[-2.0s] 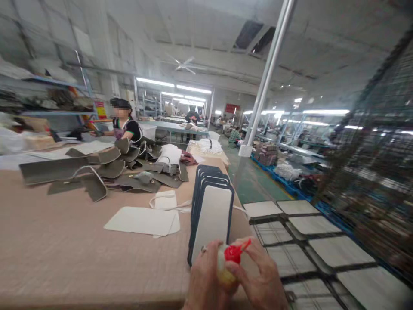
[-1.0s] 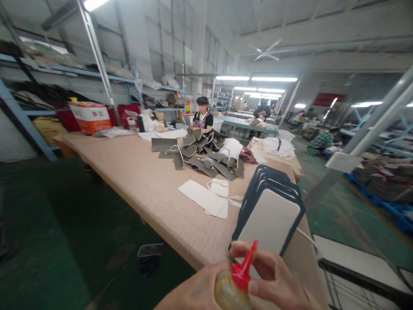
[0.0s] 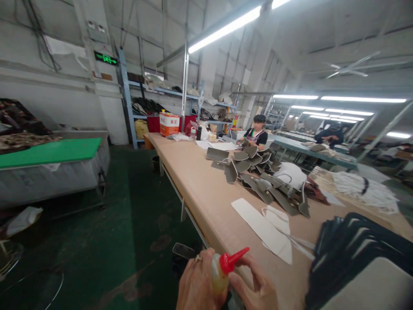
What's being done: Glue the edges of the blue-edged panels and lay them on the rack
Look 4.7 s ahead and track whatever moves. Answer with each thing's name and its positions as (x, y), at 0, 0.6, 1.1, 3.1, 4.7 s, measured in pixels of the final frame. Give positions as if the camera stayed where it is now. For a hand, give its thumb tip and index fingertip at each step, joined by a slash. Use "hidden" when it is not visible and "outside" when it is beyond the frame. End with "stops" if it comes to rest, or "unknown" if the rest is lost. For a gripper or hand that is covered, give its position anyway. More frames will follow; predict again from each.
translucent glue squeeze bottle: (219, 276) (183, 266) (169, 218) (310, 268) hidden
red nozzle cap: (228, 262) (185, 244) (172, 204) outside (273, 231)
blue-edged white panels: (374, 289) (374, 289) (374, 289) (374, 289) (266, 235)
left hand: (218, 276)/(215, 252) (189, 285)/(191, 255) (172, 215)/(167, 206) (321, 281)/(317, 262) unknown
right hand: (232, 272)/(233, 263) (187, 250)/(186, 244) (174, 209)/(176, 203) outside (274, 238)/(273, 235)

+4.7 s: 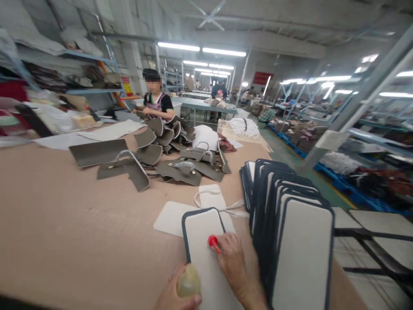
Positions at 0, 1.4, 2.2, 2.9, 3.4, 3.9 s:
translucent glue squeeze bottle: hidden (201, 292) (213, 289) (212, 286) (213, 284) (209, 287)
red nozzle cap: (214, 242) (201, 251) stops
blue-edged white panels: (208, 257) (205, 269) stops
right hand: (217, 248)/(215, 245) (203, 254)/(207, 254) (228, 234)/(228, 219) (209, 251)/(205, 243) (213, 253)/(202, 250) (214, 256)/(202, 252)

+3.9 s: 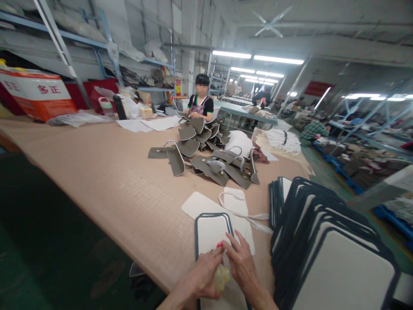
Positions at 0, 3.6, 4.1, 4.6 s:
right hand: (231, 253)/(220, 244) outside outside outside

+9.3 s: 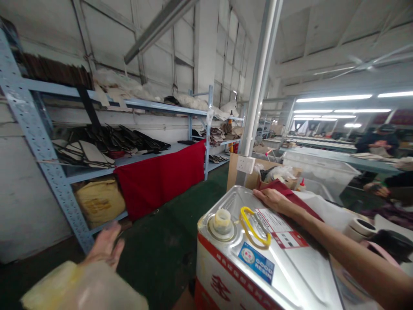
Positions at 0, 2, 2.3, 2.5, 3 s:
orange and white metal glue can: (258, 271) hidden hidden outside hidden

